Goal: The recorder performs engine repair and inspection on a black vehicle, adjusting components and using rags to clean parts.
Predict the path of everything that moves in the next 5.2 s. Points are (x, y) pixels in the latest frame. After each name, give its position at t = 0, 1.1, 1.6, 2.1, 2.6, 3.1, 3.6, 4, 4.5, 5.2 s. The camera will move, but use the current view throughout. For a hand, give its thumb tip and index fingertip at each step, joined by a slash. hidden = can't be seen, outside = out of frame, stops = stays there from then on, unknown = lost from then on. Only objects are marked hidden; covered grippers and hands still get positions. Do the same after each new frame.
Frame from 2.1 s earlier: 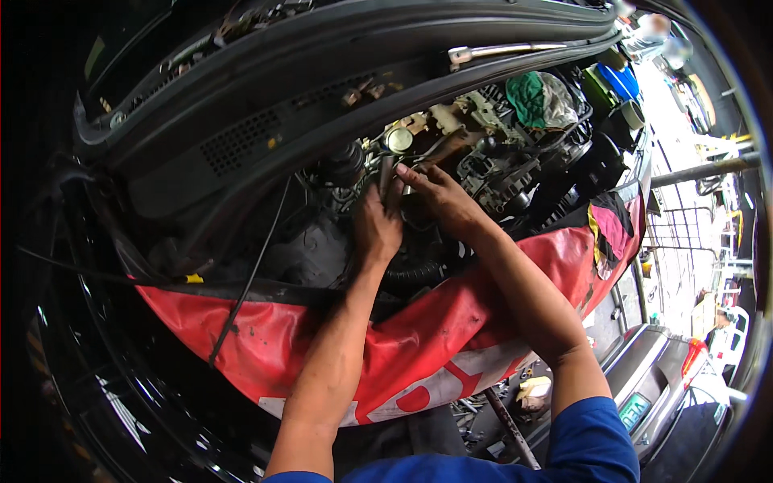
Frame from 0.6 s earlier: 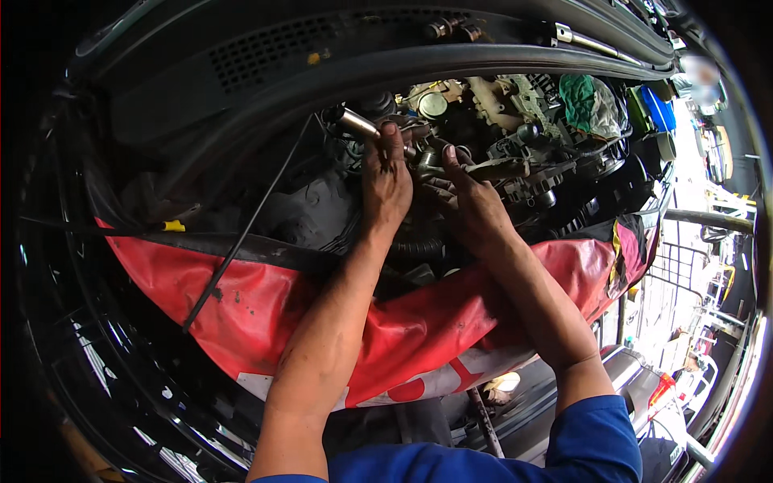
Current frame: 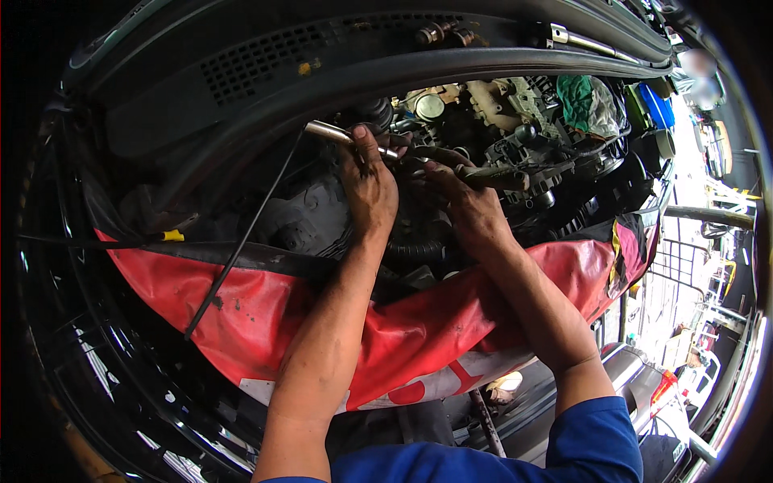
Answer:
ratchet wrench with yellow handle: (471, 176) (474, 161) (447, 158) (466, 132) (481, 138) (478, 139) (473, 128) (469, 119) (481, 121) (482, 156)
deep chrome socket: (326, 130) (406, 117) (452, 127) hidden hidden hidden hidden hidden hidden hidden
short chrome socket extension: (380, 151) (412, 140) hidden hidden hidden hidden hidden hidden hidden hidden
left hand: (362, 127)/(376, 135) (419, 150)/(421, 171) (431, 196)/(445, 179) (454, 145)/(457, 141) (485, 143)/(484, 139) (482, 145)/(493, 139) (491, 143)/(493, 138) (490, 142)/(500, 136) (492, 139)/(496, 134) (477, 163)/(496, 145)
right hand: (435, 162)/(424, 152) (431, 172)/(425, 163) (427, 169)/(435, 170) (546, 112)/(556, 103) (560, 112)/(568, 109) (546, 117)/(556, 115) (545, 120)/(553, 118) (533, 120)/(542, 117) (528, 124)/(536, 124) (489, 152)/(506, 151)

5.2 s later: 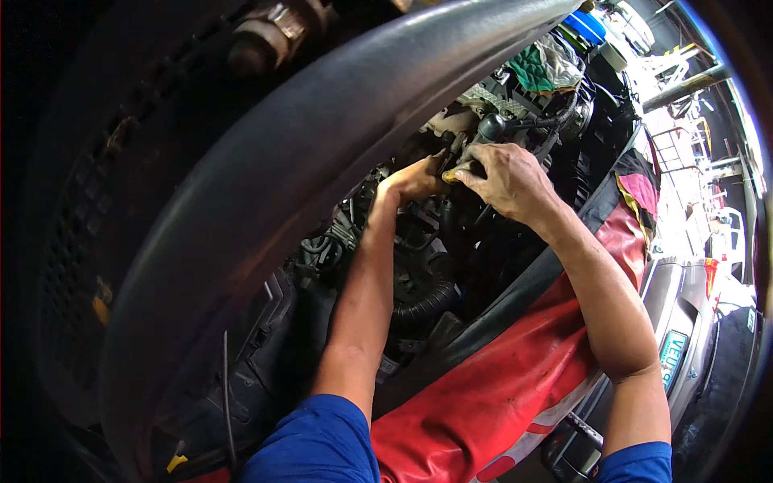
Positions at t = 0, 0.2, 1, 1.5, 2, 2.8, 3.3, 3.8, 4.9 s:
ratchet wrench with yellow handle: (452, 175) (454, 177) (449, 180) (447, 174) (450, 167) (448, 166) (433, 176) (399, 132) (389, 130)
left hand: (447, 184)/(457, 153) (433, 157)/(441, 150) (442, 129)/(455, 123) (453, 157)/(457, 145) (456, 155)/(457, 135) (449, 180)/(448, 158) (447, 169)/(431, 151) (430, 145)/(433, 143) (441, 151)/(443, 151)
right hand: (461, 172)/(478, 160) (463, 176)/(478, 169) (456, 177)/(469, 170) (455, 170)/(467, 164) (452, 173)/(460, 159) (448, 172)/(455, 152) (510, 106)/(521, 96) (504, 112)/(513, 106) (500, 116)/(511, 109)

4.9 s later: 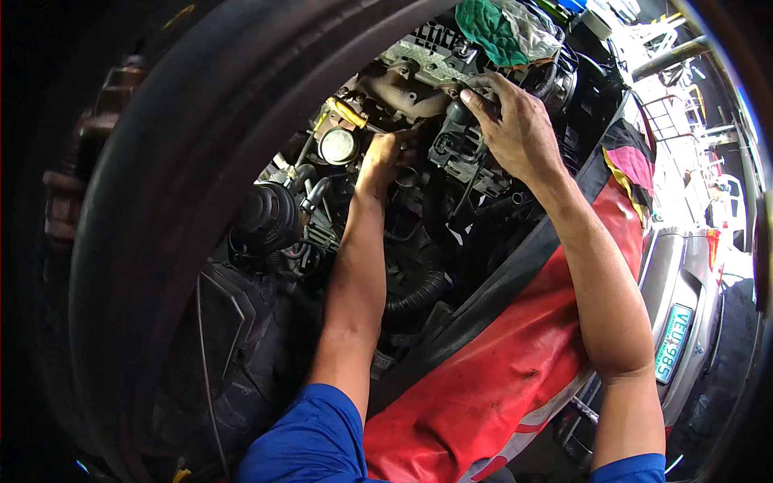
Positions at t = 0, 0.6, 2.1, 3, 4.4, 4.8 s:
ratchet wrench with yellow handle: (360, 122) (395, 125) (363, 99) hidden (386, 113) (387, 118)
left hand: (417, 138)/(419, 138) (416, 140)/(407, 126) (411, 142)/(409, 138) (421, 140)/(412, 134) (420, 142)/(409, 141) (405, 133)/(395, 131)
right hand: (468, 97)/(481, 87) (431, 127)/(436, 96) (378, 116)/(365, 99) (387, 122)/(380, 104) (392, 125)/(383, 103) (386, 96)/(390, 77)

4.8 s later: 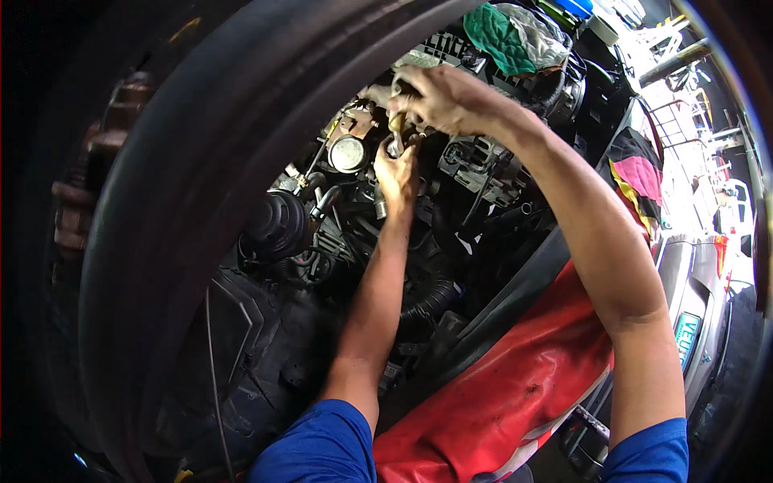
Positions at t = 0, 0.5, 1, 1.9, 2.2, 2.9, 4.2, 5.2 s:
ratchet wrench with yellow handle: (396, 128) (372, 98) (376, 92) (378, 95) (415, 50) (472, 66) (525, 83) (524, 98)
deep chrome socket: hidden (412, 123) (410, 104) (384, 106) (377, 107) hidden (534, 155) (443, 376)
short chrome socket extension: hidden (378, 125) (382, 112) (376, 116) (357, 91) (429, 97) hidden (97, 429)
left hand: (415, 143)/(405, 141) (383, 120)/(401, 105) (374, 103)/(390, 91) (372, 126)/(364, 112) (377, 109)/(384, 108) (452, 94)/(441, 93) (483, 222)/(468, 181) (433, 385)/(403, 330)
right hand: (395, 106)/(399, 87) (415, 73)/(387, 49) (415, 78)/(402, 51) (408, 68)/(406, 59) (459, 33)/(445, 40) (452, 78)/(462, 73) (522, 35)/(509, 31) (508, 37)/(494, 41)

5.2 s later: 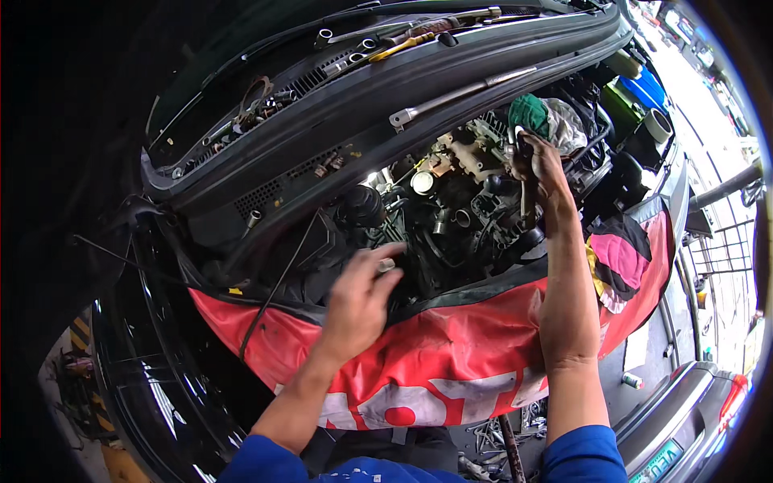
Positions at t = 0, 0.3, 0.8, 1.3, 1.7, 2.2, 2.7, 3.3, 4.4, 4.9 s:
ratchet wrench with yellow handle: (524, 175) (488, 198) (457, 219) (471, 195) (497, 161) (482, 162) (474, 168) hidden hidden (463, 178)
deep chrome socket: (386, 264) (431, 206) (427, 206) (423, 207) hidden hidden hidden hidden hidden hidden
left hand: (381, 262)/(381, 240) (436, 201)/(447, 201) (404, 195)/(439, 204) (389, 191)/(411, 203) (439, 190)/(460, 205) (461, 153)/(476, 145) (460, 166)/(469, 159) (467, 164)/(471, 153) (438, 160)/(464, 151) (439, 163)/(464, 152)
right hand: (522, 131)/(513, 133) (471, 165)/(463, 167) (437, 192)/(423, 186) (457, 210)/(458, 211) (485, 155)/(501, 172) (486, 165)/(495, 162) (473, 170)/(479, 161) (470, 153)/(471, 152) (464, 175)/(461, 161) (469, 182)/(465, 172)

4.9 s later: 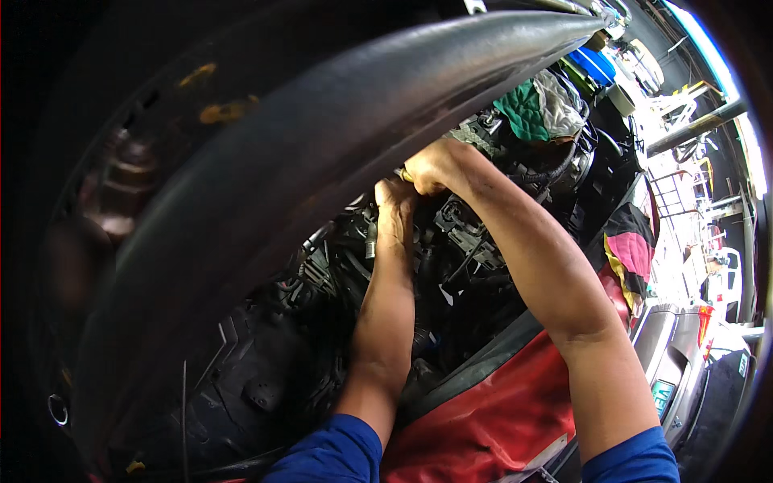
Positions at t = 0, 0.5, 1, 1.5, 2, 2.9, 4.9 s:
ratchet wrench with yellow handle: (403, 175) (395, 170) (396, 172) (395, 171) (397, 170) (398, 169) (368, 141)
left hand: (360, 159)/(391, 140) (359, 157)/(393, 140) (364, 157)/(392, 145) (362, 158)/(396, 148) (359, 157)/(388, 141) (363, 153)/(395, 142) (409, 178)/(401, 156)
right hand: (415, 181)/(404, 167) (410, 185)/(419, 178) (411, 201)/(409, 189) (417, 180)/(402, 169) (418, 193)/(410, 184) (409, 175)/(402, 160) (380, 149)/(381, 142)

